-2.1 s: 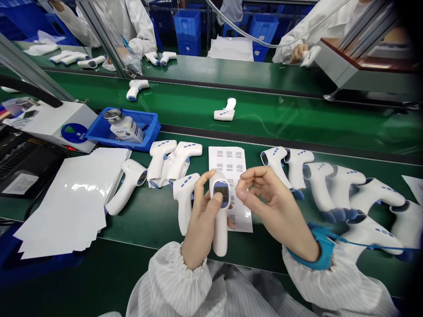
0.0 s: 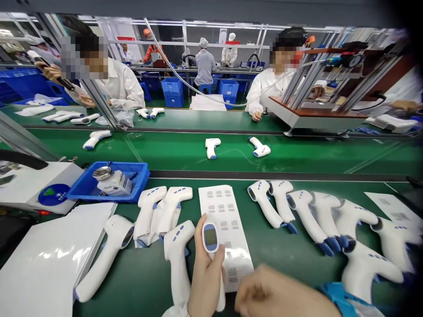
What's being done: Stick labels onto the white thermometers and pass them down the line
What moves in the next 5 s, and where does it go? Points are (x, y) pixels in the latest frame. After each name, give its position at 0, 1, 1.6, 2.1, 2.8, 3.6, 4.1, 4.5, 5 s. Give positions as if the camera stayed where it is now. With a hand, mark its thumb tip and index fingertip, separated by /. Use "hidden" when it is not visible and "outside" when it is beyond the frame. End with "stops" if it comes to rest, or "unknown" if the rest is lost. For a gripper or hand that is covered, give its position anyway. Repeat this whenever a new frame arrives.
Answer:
white infrared thermometer: (212, 248) (219, 249) (219, 249) (220, 249) (220, 248) (221, 249) (220, 250) (220, 248) (217, 246)
left hand: (221, 235)/(202, 217) (227, 236)/(207, 218) (227, 238)/(207, 219) (228, 242)/(210, 217) (227, 244)/(212, 217) (225, 247)/(212, 218) (219, 246)/(211, 217) (219, 245)/(211, 218) (216, 232)/(210, 216)
right hand: (238, 300)/(229, 301) (236, 218)/(236, 218) (235, 219)/(236, 223) (227, 238)/(227, 241) (223, 229)/(223, 233) (222, 229)/(222, 233) (220, 226)/(221, 230) (217, 228)/(215, 227) (225, 228)/(225, 226)

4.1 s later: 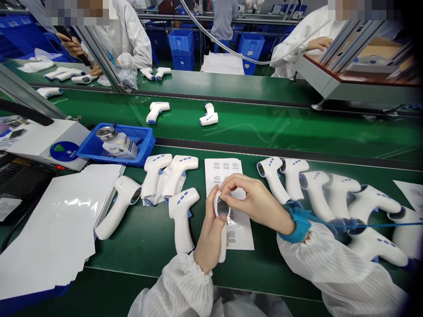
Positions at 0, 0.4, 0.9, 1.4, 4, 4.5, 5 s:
white infrared thermometer: (222, 216) (222, 214) (220, 211) (224, 219) (213, 98) stops
white infrared thermometer: (210, 115) (210, 115) (210, 115) (210, 115) (132, 62) (174, 198) (212, 248)
left hand: (220, 212)/(215, 186) (221, 211)/(215, 187) (219, 200)/(214, 185) (224, 208)/(217, 187) (110, 67)/(121, 57) (182, 156)/(191, 158) (226, 245)/(204, 177)
right hand: (224, 194)/(224, 198) (220, 196)/(218, 195) (229, 197)/(229, 195) (224, 205)/(229, 192) unknown

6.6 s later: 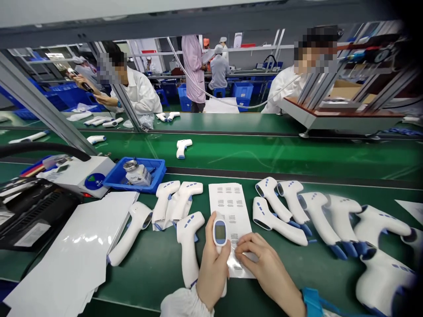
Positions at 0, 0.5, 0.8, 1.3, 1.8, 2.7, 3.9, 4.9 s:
white infrared thermometer: (220, 243) (224, 248) (230, 247) (231, 242) (230, 243) (231, 245) (230, 241) (217, 228)
left hand: (226, 233)/(213, 212) (230, 236)/(216, 212) (240, 242)/(226, 215) (237, 249)/(227, 215) (232, 240)/(226, 215) (230, 239)/(224, 216) (230, 234)/(225, 216) (217, 226)/(207, 207)
right hand: (238, 250)/(237, 258) outside (240, 235)/(239, 240) (237, 227)/(235, 230) (236, 226)/(235, 230) (233, 225)/(225, 220) (234, 237)/(237, 238) (229, 250)/(227, 240)

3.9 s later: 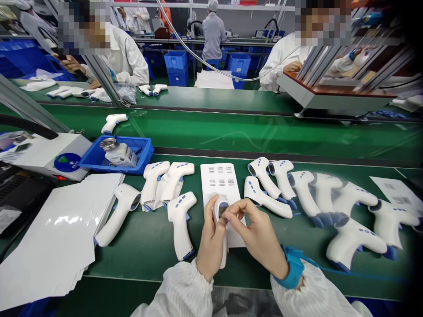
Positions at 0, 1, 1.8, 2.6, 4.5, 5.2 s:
white infrared thermometer: (221, 222) (207, 209) (208, 122) stops
white infrared thermometer: (264, 197) (264, 197) (259, 199) (212, 216) (217, 215) (216, 215)
left hand: (221, 212)/(216, 196) (208, 206)/(198, 188) (224, 214)/(219, 200) (224, 205)/(205, 189) (216, 207)/(207, 191) (213, 198)/(212, 190)
right hand: (225, 215)/(229, 215) (220, 227)/(219, 218) (269, 211)/(262, 197) (227, 190)/(224, 192) (218, 196)/(216, 198) (218, 196)/(217, 199)

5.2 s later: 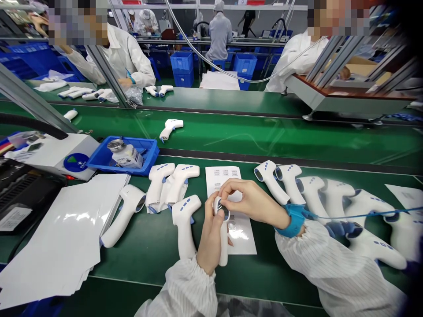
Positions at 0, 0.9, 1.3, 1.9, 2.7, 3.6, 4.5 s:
white infrared thermometer: (222, 221) (216, 213) (219, 225) (222, 224) (220, 129) stops
white infrared thermometer: (271, 180) (271, 180) (271, 180) (271, 180) (274, 178) (226, 218) (227, 217)
left hand: (220, 204)/(218, 194) (215, 206)/(213, 193) (220, 209)/(211, 191) (236, 234)/(214, 190) (222, 211)/(215, 198) (233, 207)/(213, 190) (232, 212)/(217, 191)
right hand: (225, 201)/(224, 204) (224, 214)/(226, 208) (231, 209)/(232, 198) (219, 217)/(217, 191) (259, 170)/(262, 162) (238, 181)/(237, 181) (241, 235)/(244, 238)

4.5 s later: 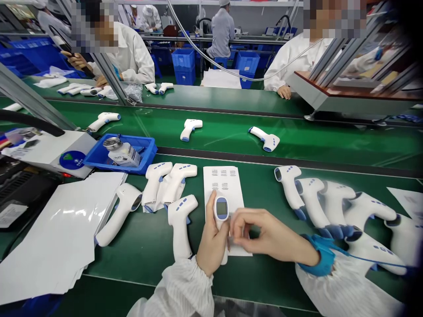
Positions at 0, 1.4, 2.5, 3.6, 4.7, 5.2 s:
left hand: (228, 213)/(214, 191) (224, 211)/(214, 194) (221, 214)/(215, 193) (223, 213)/(216, 192) (232, 230)/(215, 190) (231, 235)/(216, 193)
right hand: (236, 237)/(239, 240) (226, 201)/(225, 204) (223, 205)/(228, 204) (221, 206)/(226, 206) (217, 204)/(216, 196) (226, 194)/(224, 197)

